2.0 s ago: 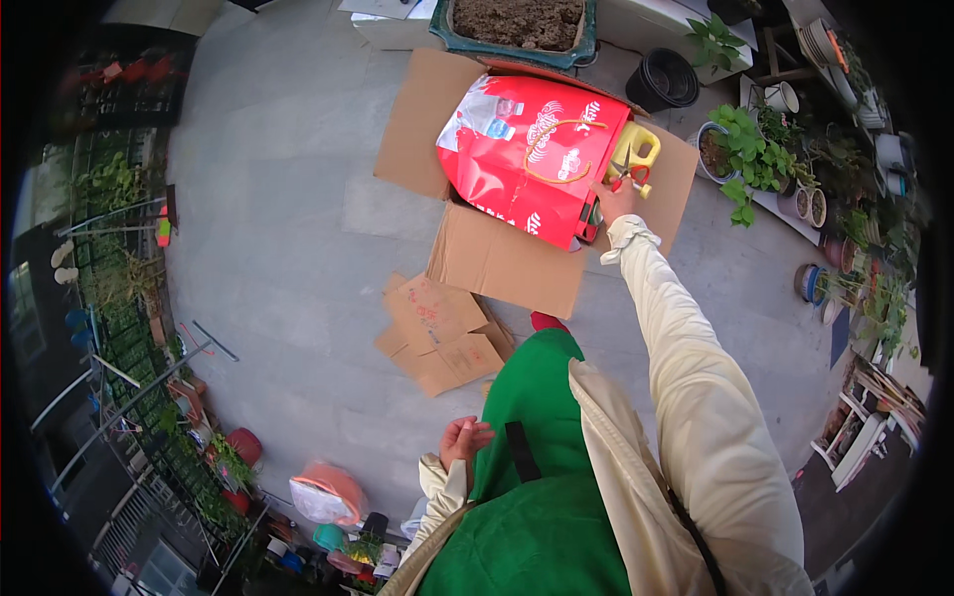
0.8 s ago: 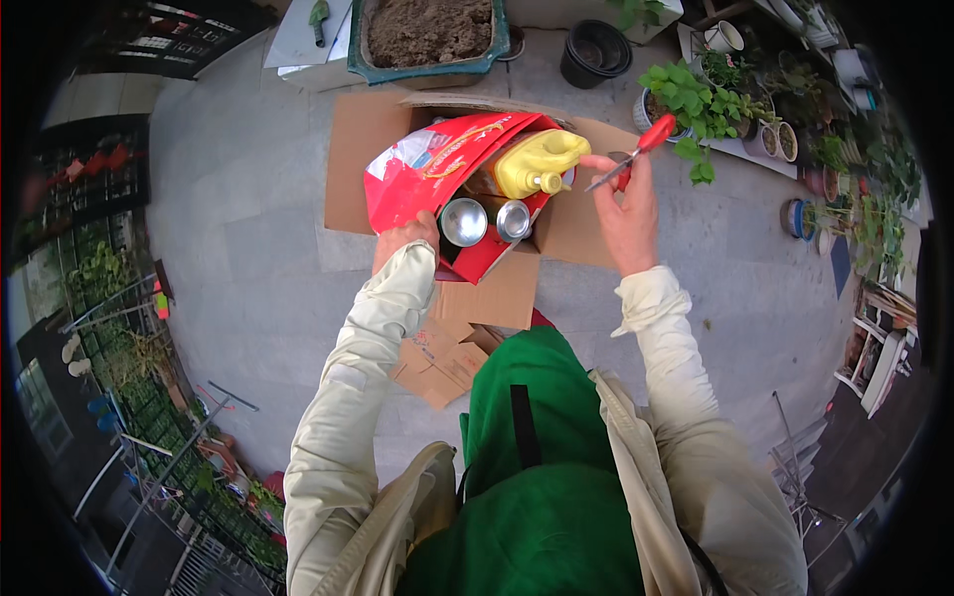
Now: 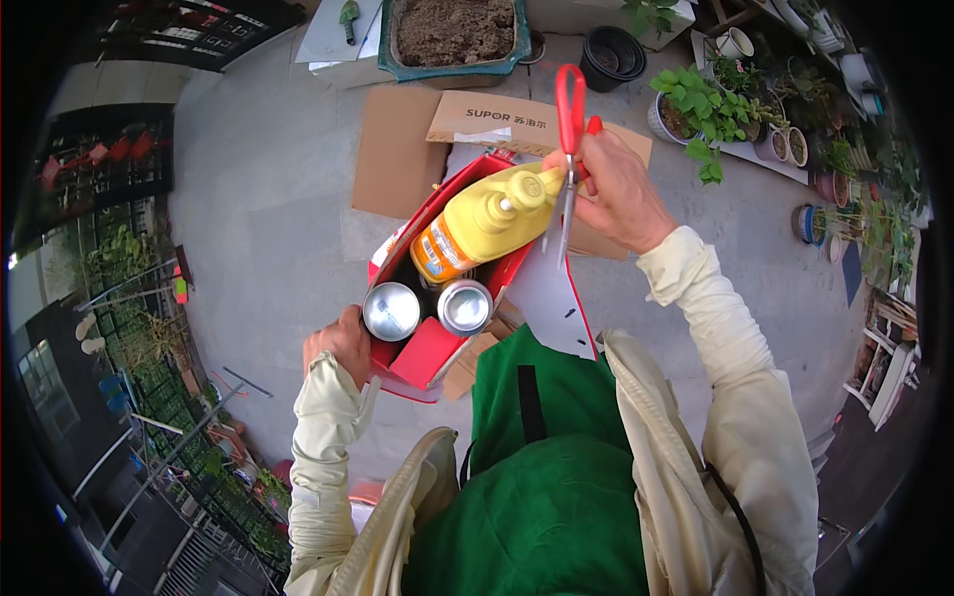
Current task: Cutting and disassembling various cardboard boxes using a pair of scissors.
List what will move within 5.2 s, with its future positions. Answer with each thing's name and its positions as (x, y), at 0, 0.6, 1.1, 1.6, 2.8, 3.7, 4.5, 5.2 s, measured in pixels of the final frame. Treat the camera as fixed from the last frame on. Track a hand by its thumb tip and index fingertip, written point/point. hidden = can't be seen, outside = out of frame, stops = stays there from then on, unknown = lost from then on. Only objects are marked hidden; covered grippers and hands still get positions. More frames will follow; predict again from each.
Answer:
red-handled scissors: (571, 161) (646, 179) (593, 177) (499, 398) (622, 279) (478, 351) (503, 422) (474, 452)
red paper bag: (391, 250) (449, 315) (469, 329) (507, 366) (519, 382) (474, 458) (484, 469) (475, 465)
red floral gift box: (444, 276) (378, 359) (411, 387) (453, 438) (478, 460) (488, 449) (519, 483) (491, 474)
yellow detergent bottle: (480, 223) (578, 192) (538, 201) (525, 244) stops
green and white spray can: (392, 311) (370, 403) (413, 430) (457, 457) (504, 299) hidden (512, 312) (512, 312)
gold drink can: (464, 307) (370, 330) (406, 359) (440, 434) (466, 457) (469, 450) (505, 495) (472, 490)
green tin can: hidden (388, 368) (419, 393) (446, 449) (479, 471) (482, 466) (505, 494) (486, 489)
left hand: (360, 326)/(357, 317) (358, 432)/(355, 432) (403, 458)/(399, 458) (450, 493)/(444, 489) (487, 502)/(484, 503) (493, 498)/(490, 501) (501, 517)/(498, 520) (495, 515)/(490, 515)
right hand: (568, 192)/(575, 164) (620, 205)/(643, 190) (579, 199)/(592, 186) (499, 433)/(499, 407) (600, 249)/(594, 240) (493, 376)/(485, 361) (515, 412)/(504, 409) (494, 465)/(496, 449)

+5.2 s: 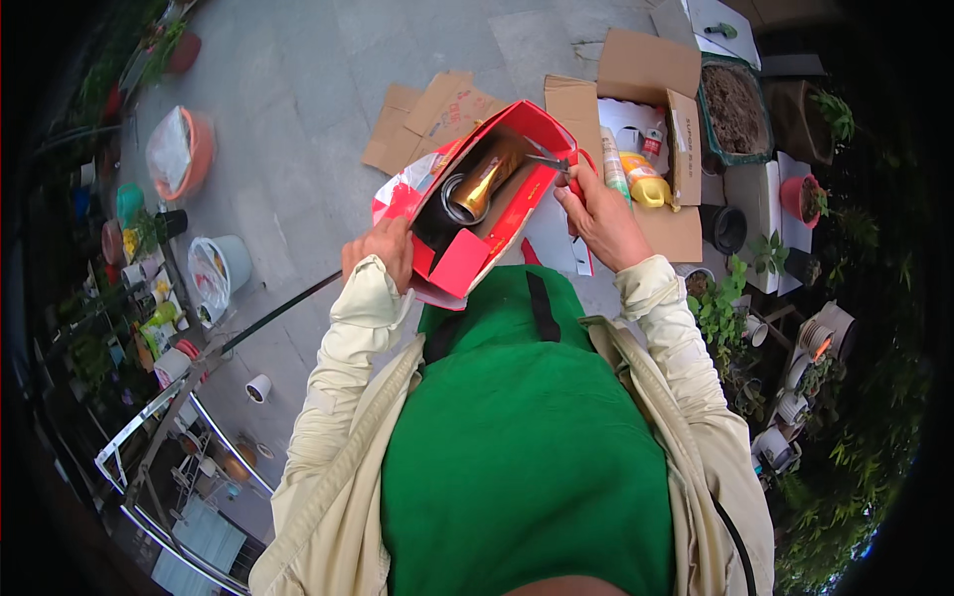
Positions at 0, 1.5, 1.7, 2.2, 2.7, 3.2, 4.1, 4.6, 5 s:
red-handled scissors: (563, 167) (410, 240) (402, 223) (376, 212) (434, 231) (441, 236) (475, 228) (470, 226) (467, 226)
red paper bag: (402, 194) (424, 198) (428, 182) (402, 183) (444, 182) (444, 205) (461, 209) (470, 189) (462, 187)
red floral gift box: (486, 201) (483, 271) (486, 255) (475, 224) (504, 252) (513, 268) (534, 269) (528, 244) (523, 243)
gold drink can: (484, 182) (486, 246) (478, 237) (650, 128) (642, 107) stops
green tin can: (452, 206) (436, 256) (439, 243) (448, 212) (469, 233) (484, 247) (552, 247) (545, 237) (537, 228)
left hand: (407, 236)/(401, 230) (413, 250)/(403, 234) (411, 242)/(403, 228) (388, 233)/(388, 220) (437, 245)/(430, 234) (450, 250)/(444, 242) (477, 244)/(472, 238) (473, 238)/(466, 231) (464, 240)/(461, 231)
right hand: (561, 193)/(567, 191) (515, 255)/(503, 236) (506, 240)/(496, 212) (622, 169)/(640, 138) (518, 194)/(505, 168) (517, 244)/(507, 210) (530, 250)/(538, 243) (521, 226)/(535, 220) (507, 215)/(517, 208)

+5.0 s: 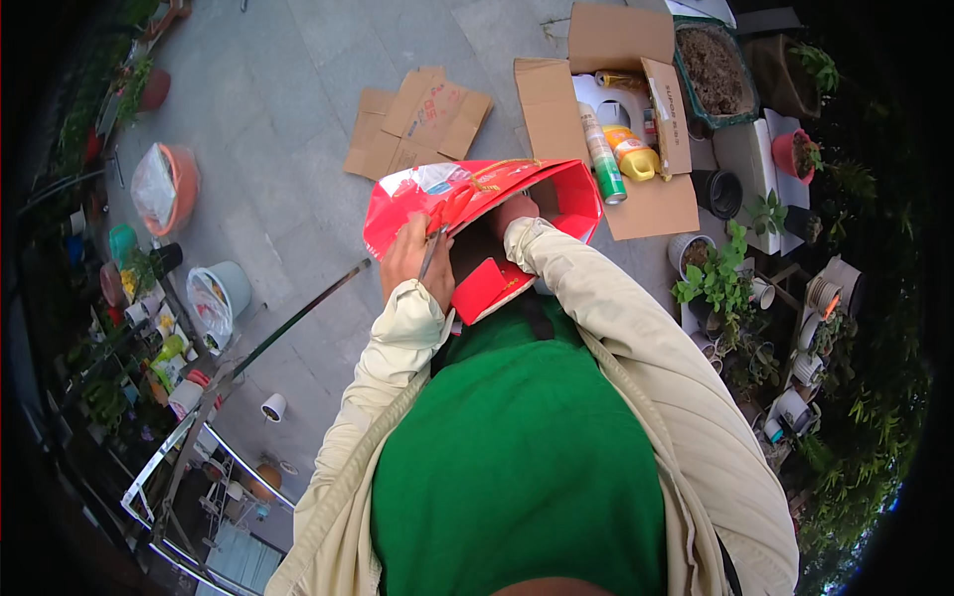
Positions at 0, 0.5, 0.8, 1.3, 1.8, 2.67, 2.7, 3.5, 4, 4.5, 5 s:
red-handled scissors: (443, 228) (392, 233) (350, 247) (321, 265) (325, 259) (273, 248) (276, 250) (348, 242) (332, 323) (360, 346) (285, 277)
red paper bag: (440, 186) (408, 200) (382, 200) (392, 179) (400, 168) (384, 191) (386, 189) (380, 181) stops
red floral gift box: (504, 238) (463, 235) (447, 221) (439, 213) (450, 206) (457, 186) (463, 182) (489, 162) (569, 96) (526, 65) (362, 181)
green tin can: (521, 218) (508, 208) (652, 135) (639, 115) stops
left hand: (442, 243)/(437, 234) (406, 245)/(401, 239) (369, 254)/(364, 246) (347, 260)/(345, 248) (354, 252)/(350, 238) (310, 229)/(316, 214) (314, 230)/(318, 217) (377, 242)/(371, 237) (350, 311)/(352, 305) (373, 335)/(378, 329) (294, 263)/(314, 256)
right hand: (491, 207)/(501, 199) (540, 212)/(550, 212) (696, 151)/(697, 162) (611, 149)/(603, 168) (471, 266)/(448, 248) (493, 236)/(486, 225) (495, 233)/(489, 222) (558, 234)/(556, 219) (621, 129)/(622, 118) (588, 81)/(589, 69) (385, 225)/(384, 220)

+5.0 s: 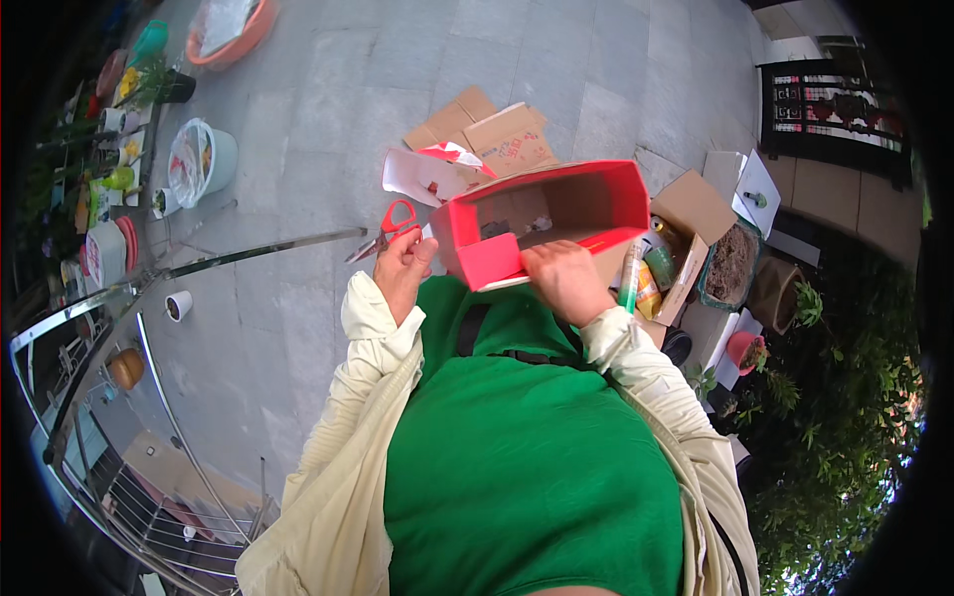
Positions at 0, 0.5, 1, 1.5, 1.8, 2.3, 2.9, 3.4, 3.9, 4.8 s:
red-handled scissors: (383, 237) (341, 311) (343, 374) hidden hidden hidden hidden hidden hidden hidden
red paper bag: (437, 171) (437, 171) (440, 186) (434, 203) (468, 170) (564, 92) (619, 63) (666, 81) (638, 5) outside
red floral gift box: (540, 223) (430, 247) (371, 287) hidden hidden hidden hidden hidden hidden hidden
left hand: (420, 238)/(418, 235) (368, 296)/(370, 299) (368, 350)/(364, 343) unknown
right hand: (535, 273)/(536, 268) (430, 293)/(438, 293) (476, 195)/(488, 183) (497, 190)/(499, 182) (543, 172)/(536, 169) (650, 153)/(640, 146) (652, 81)/(647, 78) (680, 63)/(681, 61) outside unknown

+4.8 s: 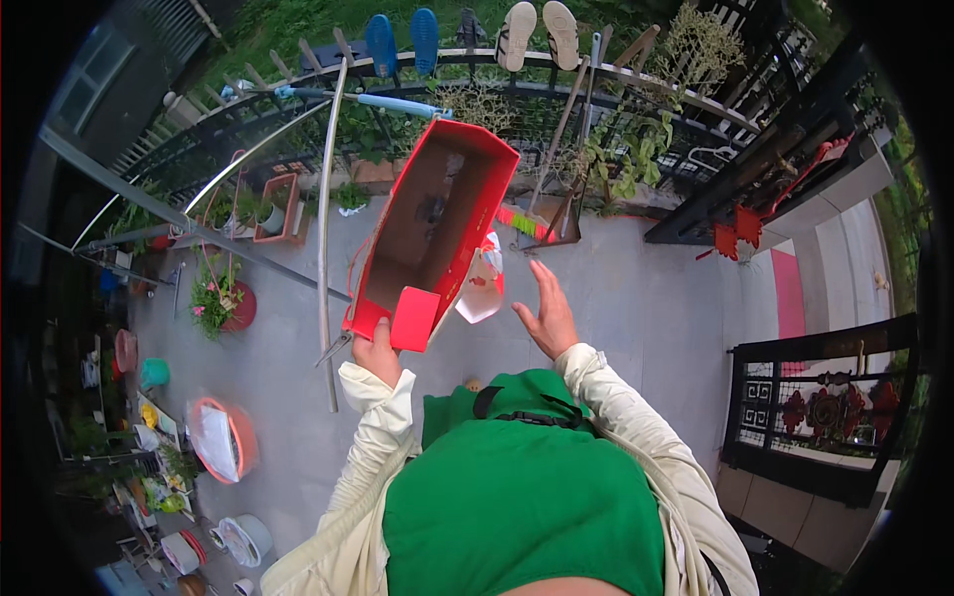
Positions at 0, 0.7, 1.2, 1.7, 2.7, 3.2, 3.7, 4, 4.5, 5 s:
red-handled scissors: (340, 343) (489, 238) (466, 221) (492, 203) (584, 172) (598, 225) (608, 354) (613, 415) (574, 515) (520, 562)
red floral gift box: (432, 235) (619, 165) (660, 18) outside outside outside (652, 20) (593, 160) (529, 434) (452, 509)
left hand: (382, 316)/(384, 310) (511, 217)/(512, 225) (453, 212)/(456, 210) (482, 200)/(484, 200) (581, 169)/(577, 172) (592, 225)/(589, 222) (604, 353)/(602, 343) (617, 408)/(608, 403) (565, 510)/(565, 488) (503, 540)/(514, 530)
right hand: (520, 306)/(541, 267) (630, 213)/(634, 210) (701, 32)/(697, 24) outside (721, 30)/(725, 26) outside unknown

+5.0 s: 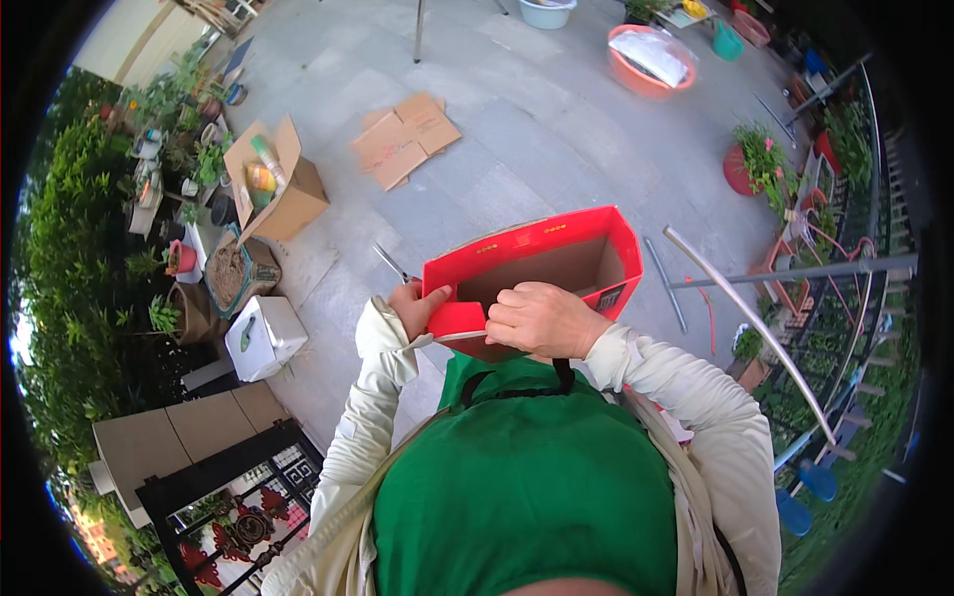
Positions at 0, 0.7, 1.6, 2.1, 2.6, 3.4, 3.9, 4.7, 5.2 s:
red-handled scissors: (404, 276) (315, 157) (283, 140) (287, 138) (295, 133) (320, 123) (307, 89) (319, 105) (318, 108)
red floral gift box: (529, 283) (408, 123) (360, 62) (363, 68) (370, 58) (465, 31) (432, 33) (413, 69) (408, 71)
left hand: (445, 286)/(440, 296) (338, 155)/(339, 158) (309, 124)/(307, 122) (312, 124)/(308, 119) (321, 119)/(313, 112) (324, 111)/(341, 113) (314, 82)/(340, 78) (336, 94)/(355, 100) (345, 98)/(353, 100)
right hand: (496, 341)/(510, 332) (434, 132)/(441, 128) (411, 58)/(408, 62) (426, 71)/(423, 76) (399, 53)/(393, 69) (553, 29)/(541, 20) (572, 29)/(550, 23) (493, 7)/(490, 17) (481, 7)/(479, 20)

